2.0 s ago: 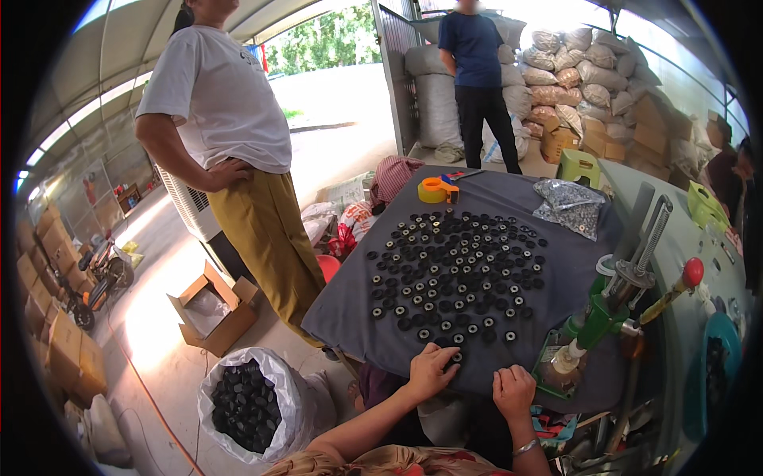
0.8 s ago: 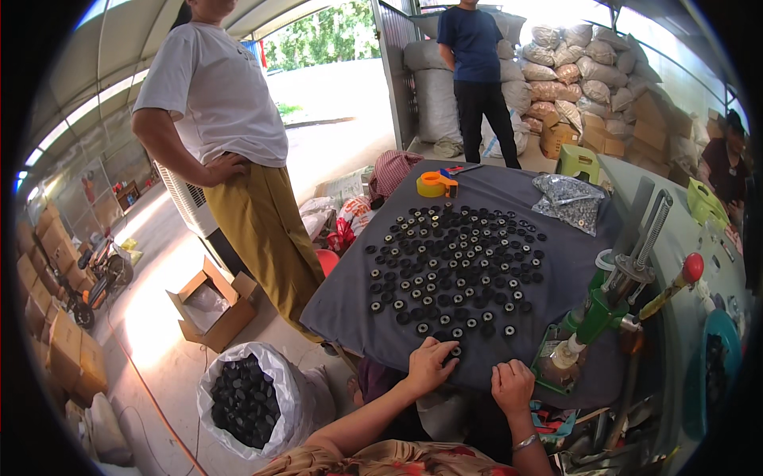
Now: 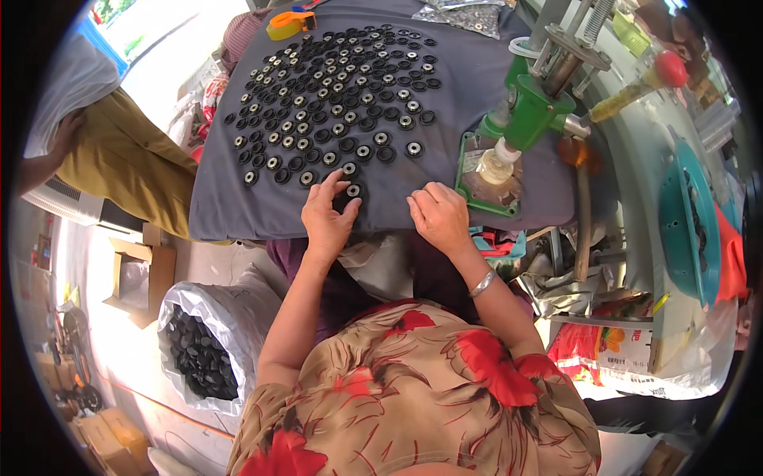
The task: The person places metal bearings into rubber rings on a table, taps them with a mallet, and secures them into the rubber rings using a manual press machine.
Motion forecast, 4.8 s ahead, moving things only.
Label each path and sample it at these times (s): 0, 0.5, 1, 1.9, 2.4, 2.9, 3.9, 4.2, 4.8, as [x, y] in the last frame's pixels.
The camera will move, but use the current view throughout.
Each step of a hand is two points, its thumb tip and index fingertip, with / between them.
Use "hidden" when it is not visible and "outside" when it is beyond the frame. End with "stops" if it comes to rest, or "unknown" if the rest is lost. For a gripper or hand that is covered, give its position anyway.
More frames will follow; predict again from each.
black rubber ring with metal bearing: [353, 190] [390, 177] [492, 160] stops
press lever with red knob: [629, 93] [629, 93] [629, 93] [630, 107] [598, 177] [598, 188] [634, 116] [631, 100] [620, 88]
left hand: [354, 202]/[340, 171] [381, 184]/[365, 146] [481, 170]/[479, 122] [493, 171]/[483, 116] [488, 174]/[478, 114] [493, 177]/[481, 116] [499, 170]/[489, 116] [486, 173]/[478, 121] [267, 181]/[266, 168]
right hand: [411, 201]/[421, 203] [414, 211]/[425, 212] [526, 221]/[531, 223] [691, 80]/[669, 67] [626, 256]/[609, 236] [603, 255]/[590, 236] [687, 88]/[662, 73] [676, 53]/[654, 44] [667, 69]/[663, 52]

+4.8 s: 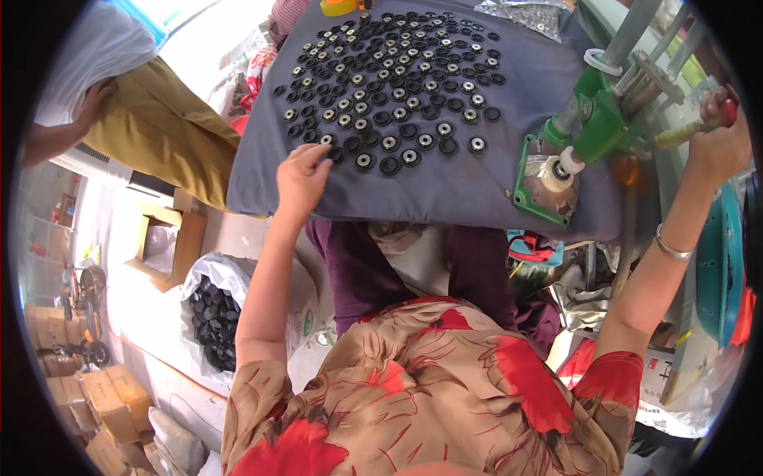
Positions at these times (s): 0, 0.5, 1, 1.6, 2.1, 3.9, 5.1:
black round rubber cap: [335, 155] [350, 164] [351, 166] [341, 187] [408, 156] hidden [549, 166]
press lever with red knob: [688, 132] [680, 148] [679, 148] [678, 147] [683, 133] [689, 157] [674, 129]
left hand: [327, 161]/[328, 147] [351, 171]/[351, 160] [352, 171]/[352, 156] [344, 188]/[340, 177] [418, 166]/[413, 136] [570, 197]/[572, 169] [559, 178]/[560, 143]

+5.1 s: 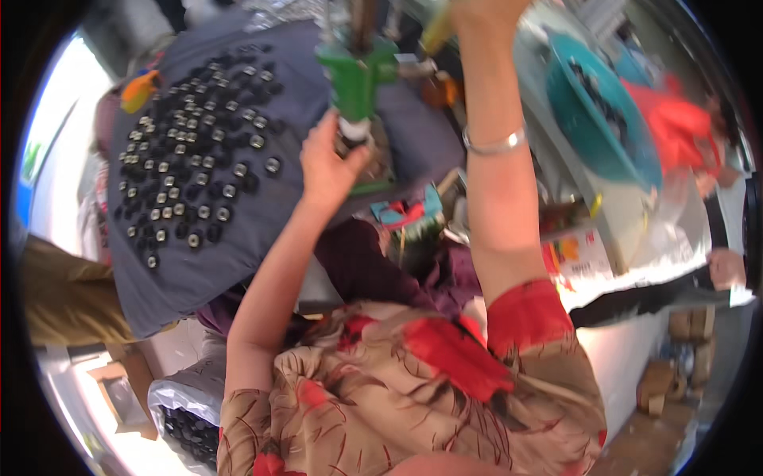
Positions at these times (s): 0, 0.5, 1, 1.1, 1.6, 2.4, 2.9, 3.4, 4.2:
black round rubber cap: [349, 145] [358, 154] [355, 155] [358, 153] [361, 152] [362, 154] [342, 151] [368, 148] hidden
press lever with red knob: [439, 29] [457, 46] [446, 45] [449, 44] [448, 45] [464, 101] [437, 130] [455, 134] [447, 95]
right hand: outside outside outside outside outside [556, 132]/[521, 117] [473, 225]/[466, 212] [482, 206]/[478, 202] [511, 112]/[481, 103]

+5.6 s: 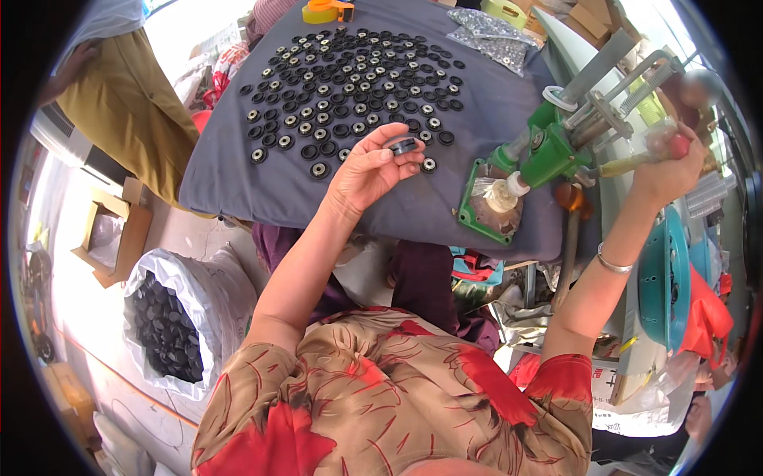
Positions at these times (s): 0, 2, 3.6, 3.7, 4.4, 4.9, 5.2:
black rubber ring with metal bearing: [403, 149] [427, 177] hidden hidden hidden hidden hidden
black round rubber cap: [402, 144] [422, 175] hidden hidden hidden hidden hidden
left hand: [385, 152]/[405, 124] [419, 234]/[409, 153] [183, 321]/[172, 314] [183, 320]/[171, 312] [168, 317]/[163, 313] [324, 241]/[318, 222] [325, 247]/[322, 237]
right hand: [681, 136]/[679, 121] [414, 193]/[452, 158] [277, 240]/[259, 222] [280, 240]/[262, 224] [307, 246]/[297, 235] outside [483, 466]/[474, 427]

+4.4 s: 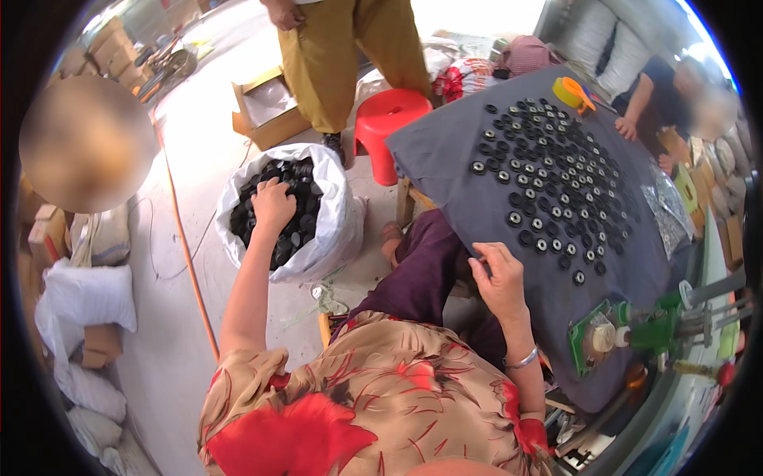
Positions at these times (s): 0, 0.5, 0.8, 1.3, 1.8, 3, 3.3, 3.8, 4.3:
left hand: [288, 199]/[285, 192] [464, 265]/[472, 249] [462, 270]/[466, 262] [459, 272]/[462, 267] [458, 275]/[462, 266] [459, 261]/[455, 220] stops
right hand: [475, 260]/[478, 246] outside/[519, 440] [628, 426]/[662, 374] unknown

